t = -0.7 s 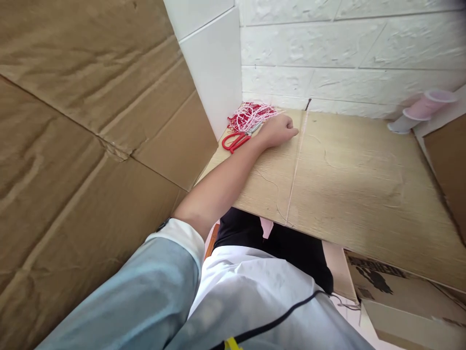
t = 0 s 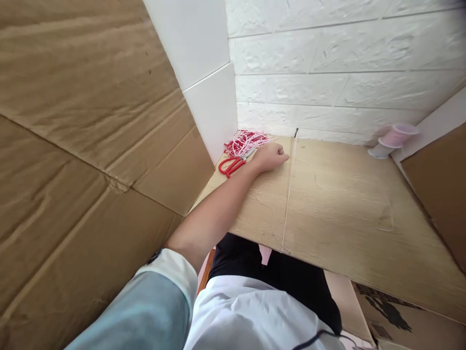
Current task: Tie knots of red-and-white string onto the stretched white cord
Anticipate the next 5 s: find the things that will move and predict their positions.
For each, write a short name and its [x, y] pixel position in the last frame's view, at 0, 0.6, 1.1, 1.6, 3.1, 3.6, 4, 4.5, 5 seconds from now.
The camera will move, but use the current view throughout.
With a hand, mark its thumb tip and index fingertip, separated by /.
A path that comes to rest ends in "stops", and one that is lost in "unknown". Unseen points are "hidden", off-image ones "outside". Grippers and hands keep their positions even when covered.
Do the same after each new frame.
thin pale pink string: [291, 158] [289, 158] [289, 159] [290, 157] [292, 152] [293, 156] [288, 164] [290, 164] [292, 171]
left hand: [285, 158]/[281, 161] [284, 156]/[281, 160] [283, 156]/[281, 159] [282, 155]/[279, 159] [281, 156]/[282, 158] [294, 153]/[298, 141] [299, 157]/[307, 150] [302, 139]/[297, 156] [290, 137]/[285, 149]

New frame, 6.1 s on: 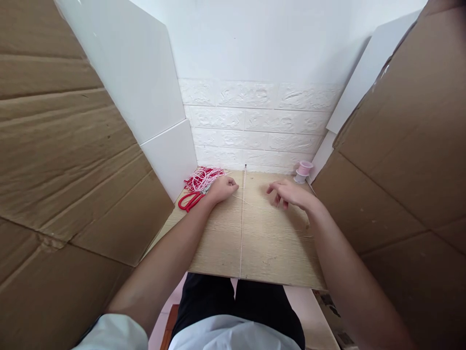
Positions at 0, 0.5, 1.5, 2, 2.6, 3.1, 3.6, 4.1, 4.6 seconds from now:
thin pale pink string: [244, 187] [245, 187] [247, 193] [245, 194] [243, 198] stops
left hand: [237, 187]/[236, 190] [238, 187]/[237, 190] [247, 199]/[242, 202] [247, 195]/[242, 199] [242, 202]/[241, 205] [245, 206]/[239, 208] [245, 199]/[242, 203] [247, 201]/[244, 202] [248, 201]/[244, 202]
right hand: [271, 188]/[269, 196] [253, 194]/[249, 185] [254, 188]/[253, 187] [246, 192]/[245, 189] [243, 199]/[242, 195] [245, 197]/[243, 192] [245, 201]/[243, 193] [245, 203]/[247, 192] [247, 204]/[245, 201]

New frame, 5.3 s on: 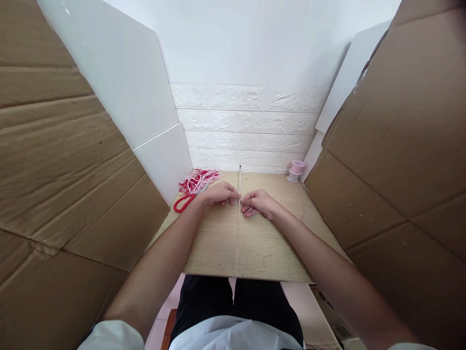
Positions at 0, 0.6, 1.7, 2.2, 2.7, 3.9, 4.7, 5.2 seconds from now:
left hand: [242, 199]/[237, 201] [238, 191]/[236, 192] [240, 197]/[235, 202] stops

